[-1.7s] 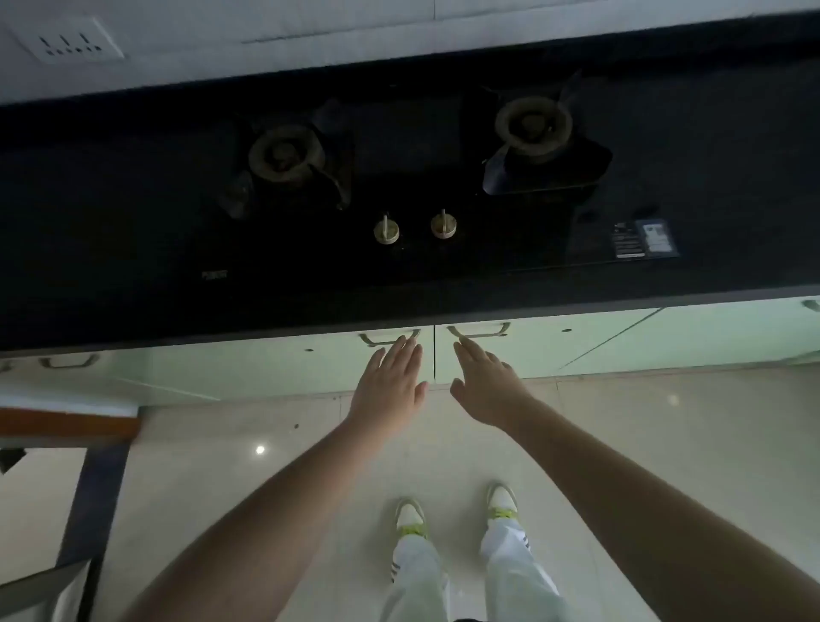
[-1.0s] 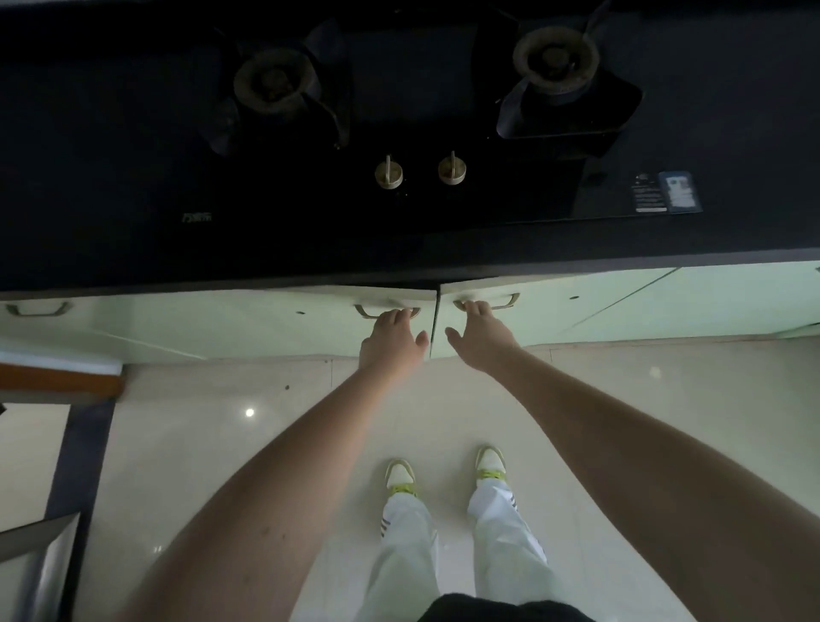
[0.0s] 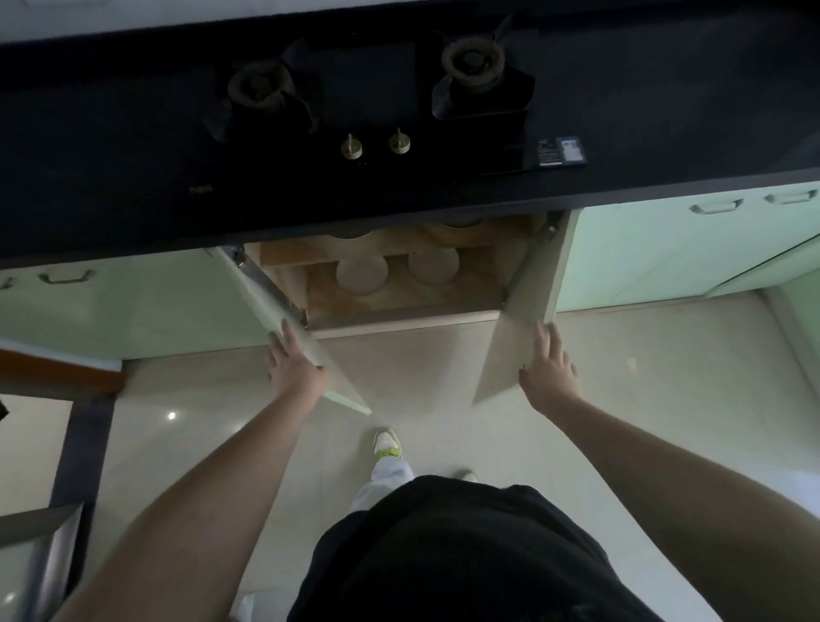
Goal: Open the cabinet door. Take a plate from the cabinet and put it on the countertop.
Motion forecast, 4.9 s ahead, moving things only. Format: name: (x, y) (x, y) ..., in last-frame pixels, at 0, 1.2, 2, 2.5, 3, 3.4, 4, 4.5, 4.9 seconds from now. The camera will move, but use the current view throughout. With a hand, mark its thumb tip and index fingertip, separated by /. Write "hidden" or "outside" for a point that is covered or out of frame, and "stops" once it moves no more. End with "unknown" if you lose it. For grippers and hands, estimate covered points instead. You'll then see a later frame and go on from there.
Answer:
pale green cabinet door: (279, 323) (254, 357) (235, 349) stops
pale green cabinet door: (528, 308) (580, 315) stops
left hand: (321, 369)/(285, 325) (217, 457)/(217, 423) (209, 437)/(209, 408) (305, 378)/(307, 336) (383, 308)/(381, 272) (424, 267)/(419, 238) (437, 258)/(431, 233) (440, 232)/(433, 208) (435, 195)/(422, 178)
right hand: (525, 372)/(538, 325) (513, 397)/(522, 372) (412, 403)/(429, 363) (431, 386)/(452, 342) (466, 300)/(484, 264) (482, 255)/(494, 227) (466, 246)/(479, 224) (471, 229)/(485, 211) (487, 206)/(499, 197)

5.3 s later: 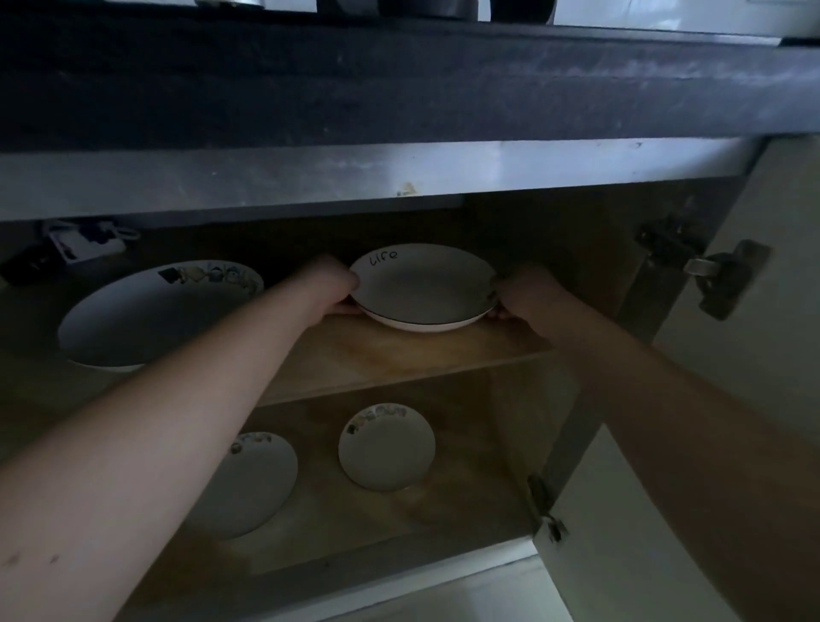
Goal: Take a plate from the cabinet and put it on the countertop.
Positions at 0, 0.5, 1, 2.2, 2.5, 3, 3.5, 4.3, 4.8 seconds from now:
left hand: (358, 283)/(356, 273) (353, 325)/(370, 298) (173, 620)/(258, 454) unknown
right hand: (498, 277)/(491, 303) (538, 300)/(528, 316) outside/(759, 456) unknown

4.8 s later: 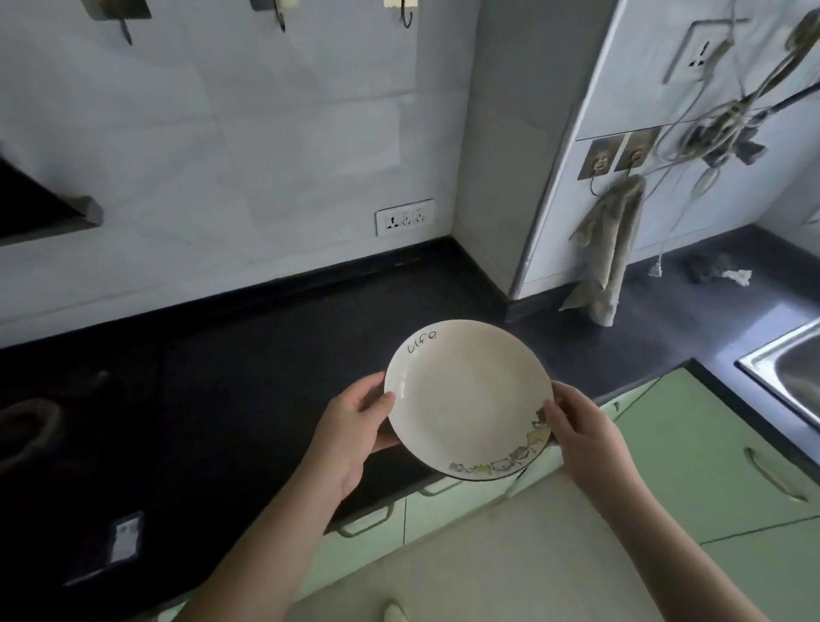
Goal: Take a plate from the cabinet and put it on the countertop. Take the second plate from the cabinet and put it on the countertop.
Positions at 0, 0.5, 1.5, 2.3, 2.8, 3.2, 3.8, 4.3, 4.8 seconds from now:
white patterned deep plate: (468, 400) (462, 347) (464, 336) (452, 329) (452, 329) (452, 329) (452, 329) (452, 329) hidden
left hand: (389, 395)/(395, 371) (407, 347)/(408, 331) (421, 342)/(415, 331) (417, 344)/(401, 337) (408, 417)/(380, 388) (369, 602)/(337, 551) outside outside unknown
right hand: (546, 402)/(532, 392) (518, 348)/(511, 339) (507, 333)/(501, 328) (491, 329)/(497, 322) (466, 382)/(462, 370) (451, 531)/(437, 475) outside outside unknown

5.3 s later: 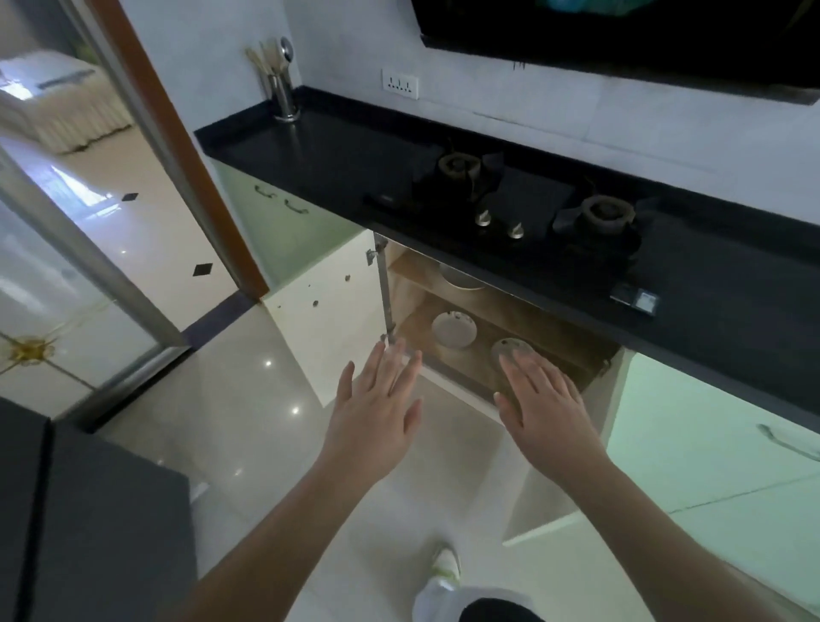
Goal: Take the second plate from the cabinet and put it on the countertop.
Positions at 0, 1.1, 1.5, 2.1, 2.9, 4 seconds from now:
white patterned deep plate: (463, 277) (463, 277) (463, 277) (463, 277) (468, 271) (405, 300)
left hand: (417, 398)/(412, 355) (376, 273)/(384, 253) (414, 281)/(416, 274) (445, 272)/(444, 263) (444, 262)/(444, 261) (366, 288)/(369, 292)
right hand: (499, 391)/(502, 356) (404, 278)/(424, 257) (431, 290)/(446, 277) (472, 286)/(484, 276) (491, 282)/(491, 286) (443, 308)/(440, 311)

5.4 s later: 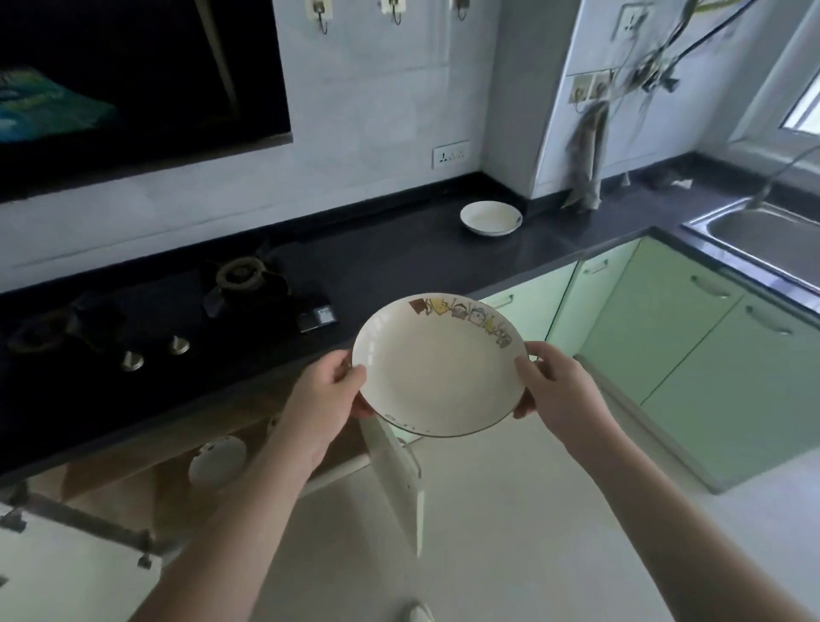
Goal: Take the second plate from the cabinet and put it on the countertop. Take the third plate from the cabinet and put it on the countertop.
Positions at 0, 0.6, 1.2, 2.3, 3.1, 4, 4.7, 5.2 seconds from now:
white patterned deep plate: (439, 364) (465, 262) (479, 224) (377, 242) (362, 260) stops
left hand: (363, 364)/(372, 357) (402, 261)/(412, 261) (431, 234)/(440, 231) (345, 251)/(335, 252) (334, 269)/(325, 268) (331, 265)/(319, 262) (390, 275)/(366, 270) (426, 308)/(388, 306)
right hand: (521, 359)/(505, 352) (533, 263)/(516, 258) (527, 214)/(513, 211) (406, 228)/(404, 230) (388, 249)/(387, 248) (399, 231)/(402, 243) (440, 252)/(432, 248) (468, 267)/(451, 262)

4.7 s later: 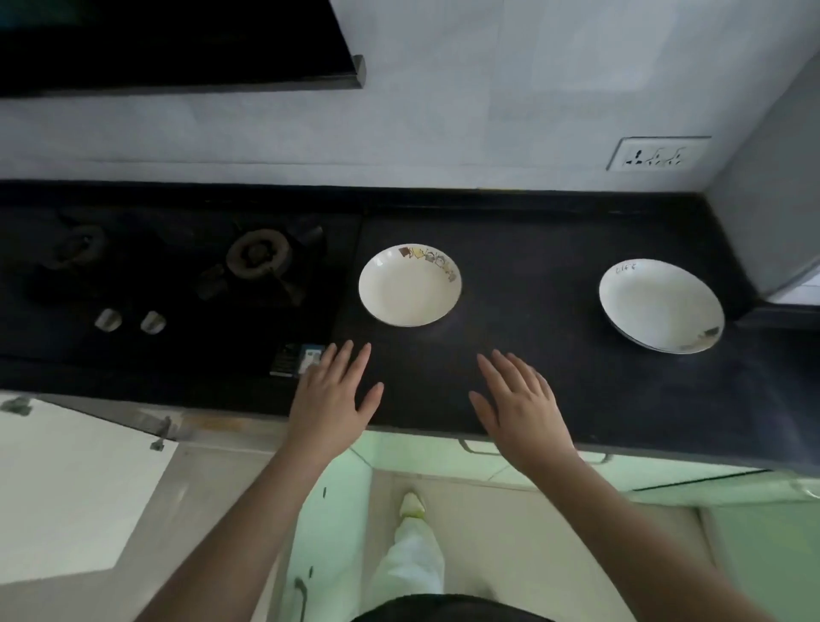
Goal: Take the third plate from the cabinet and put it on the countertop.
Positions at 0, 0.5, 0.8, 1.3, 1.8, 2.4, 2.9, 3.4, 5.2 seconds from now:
left hand: (378, 384)/(363, 344) (332, 550)/(308, 473) outside/(141, 594) outside outside outside outside outside/(6, 447) (217, 404)/(221, 402)
right hand: (475, 391)/(483, 358) (466, 505)/(466, 439) (322, 615)/(333, 517) outside outside outside outside (15, 480)/(53, 443) (249, 403)/(261, 400)

